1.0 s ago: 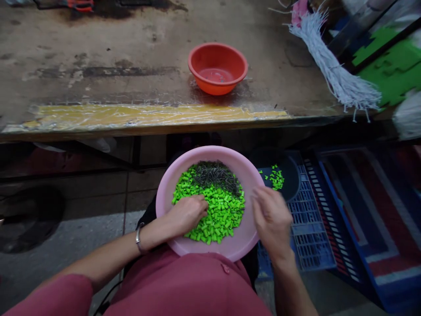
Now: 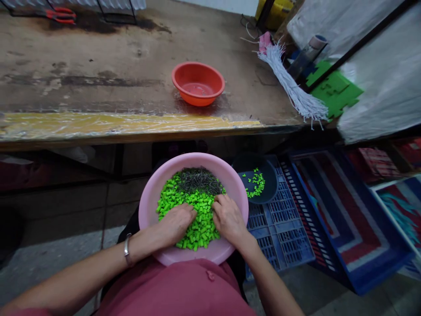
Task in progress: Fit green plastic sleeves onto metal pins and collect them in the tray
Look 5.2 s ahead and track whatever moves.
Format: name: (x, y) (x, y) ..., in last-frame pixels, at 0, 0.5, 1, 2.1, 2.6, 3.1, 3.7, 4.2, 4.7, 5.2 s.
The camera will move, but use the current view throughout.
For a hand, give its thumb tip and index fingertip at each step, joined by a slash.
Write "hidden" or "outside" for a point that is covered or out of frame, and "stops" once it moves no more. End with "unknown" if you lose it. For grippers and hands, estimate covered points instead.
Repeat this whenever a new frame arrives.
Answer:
green plastic sleeve: hidden hidden (196, 213) (197, 211) (195, 214) (194, 216) (193, 216) (194, 221) (195, 222) (206, 219)
left hand: (190, 217)/(192, 223) (195, 210)/(192, 206) (193, 207)/(193, 207) (197, 207)/(193, 210) (194, 209)/(190, 213) (195, 209)/(191, 214) (195, 209)/(190, 216) (197, 216)/(192, 221) (199, 217)/(193, 221) (204, 220)/(202, 228)
right hand: (215, 209)/(213, 212) (207, 214)/(205, 214) (202, 216)/(198, 214) (201, 213)/(198, 215) (201, 216)/(196, 218) (200, 216)/(196, 220) (198, 219)/(193, 222) (199, 220)/(198, 226) (200, 222)/(200, 227) (204, 221)/(210, 219)

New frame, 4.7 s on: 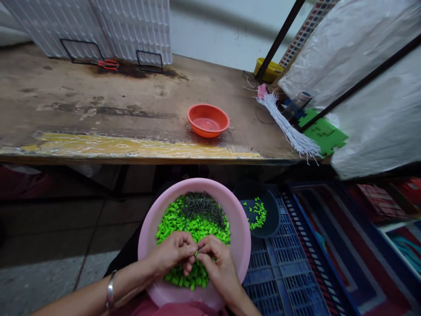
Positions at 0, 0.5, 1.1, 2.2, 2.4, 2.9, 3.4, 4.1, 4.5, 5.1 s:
green plastic sleeve: (196, 254) (207, 252) (208, 251) hidden hidden hidden hidden hidden hidden hidden
left hand: (201, 248)/(193, 253) (205, 252)/(203, 262) (204, 249)/(205, 254) (201, 249)/(203, 255) (203, 244)/(207, 251) (205, 253)/(204, 249) (200, 248)/(203, 243) (200, 248)/(200, 249) (200, 244)/(199, 248) (200, 247)/(196, 253)
right hand: (200, 254)/(201, 261) (206, 253)/(212, 251) (212, 250)/(209, 252) (229, 238)/(224, 238) (223, 238)/(220, 246) (219, 243)/(219, 249) (213, 251)/(210, 252) (208, 253)/(202, 260) (205, 257)/(199, 261) (201, 258)/(203, 262)

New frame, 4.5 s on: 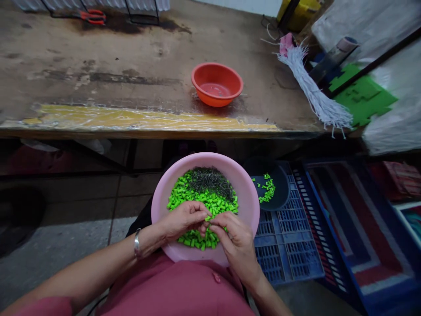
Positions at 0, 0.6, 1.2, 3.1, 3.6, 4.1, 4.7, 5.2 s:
green plastic sleeve: (208, 219) (206, 223) (207, 225) (223, 223) (221, 216) hidden hidden hidden
left hand: (210, 214)/(208, 217) (209, 217)/(206, 222) (212, 220)/(205, 224) (219, 232)/(215, 235) (222, 216)/(215, 216) (211, 230)/(215, 229) (215, 230)/(217, 235) (212, 219)/(213, 224)

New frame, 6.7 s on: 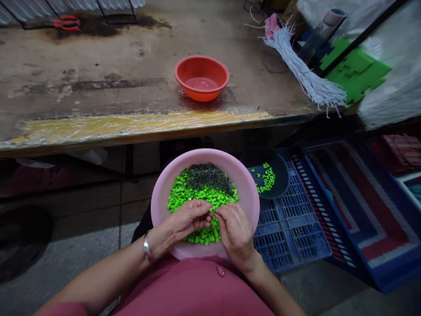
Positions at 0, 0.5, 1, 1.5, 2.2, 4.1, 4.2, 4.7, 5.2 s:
green plastic sleeve: (213, 212) (210, 213) (212, 216) (212, 215) (216, 215) (218, 226) (218, 217) (285, 192) hidden
left hand: (212, 206)/(208, 210) (212, 205)/(209, 214) (211, 210)/(206, 217) (212, 208)/(207, 216) (214, 213)/(212, 217) (217, 221)/(213, 227) (219, 217)/(215, 221) (211, 213)/(212, 211) unknown
right hand: (220, 216)/(215, 216) (215, 216)/(210, 219) (217, 219)/(212, 222) (217, 217)/(212, 219) (219, 216)/(216, 227) (218, 229)/(221, 224) (219, 224)/(221, 220) (288, 197)/(288, 193) (227, 198)/(223, 201)

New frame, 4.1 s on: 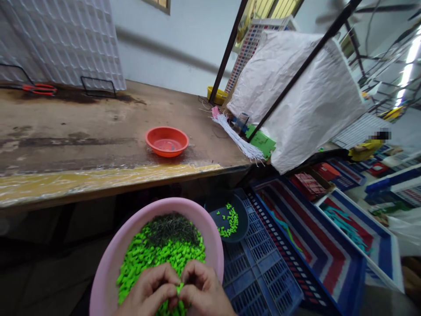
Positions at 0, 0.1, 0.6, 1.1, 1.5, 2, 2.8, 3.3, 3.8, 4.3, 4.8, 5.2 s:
green plastic sleeve: (180, 288) (181, 276) (238, 231) hidden hidden hidden hidden hidden hidden hidden hidden hidden
green plastic sleeve: hidden hidden hidden hidden hidden hidden hidden hidden hidden (232, 216) (192, 258) (192, 258)
thin metal pin: hidden hidden hidden hidden hidden hidden hidden (175, 279) (179, 281) (180, 278) (188, 257) (183, 257)
left hand: (178, 281)/(175, 291) (181, 274)/(177, 282) (174, 274)/(175, 271) unknown
right hand: (180, 293)/(183, 284) (181, 285)/(184, 279) (240, 235)/(241, 231) (192, 249)/(188, 255) (193, 248)/(189, 249) (186, 262)/(184, 268) (182, 270)/(183, 264) (217, 245)/(214, 244) (233, 222)/(236, 221) (231, 216)/(231, 216) (200, 259)/(198, 250) (197, 262)/(191, 259)

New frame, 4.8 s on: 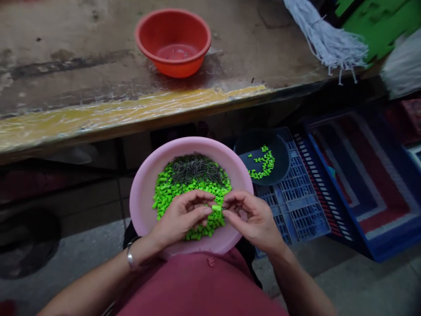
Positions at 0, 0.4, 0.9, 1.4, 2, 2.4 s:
green plastic sleeve: (216, 208) (217, 208) (210, 212) (211, 210) (270, 170) hidden
left hand: (213, 209)/(213, 201) (206, 203)/(202, 210) (210, 209)/(205, 217) (211, 207)/(205, 209) (194, 207)/(195, 210) (198, 207)/(197, 213)
right hand: (226, 210)/(224, 203) (222, 212)/(216, 209) (218, 211)/(211, 215) (217, 212)/(213, 206) (277, 181)/(278, 169) (204, 206)/(203, 209)

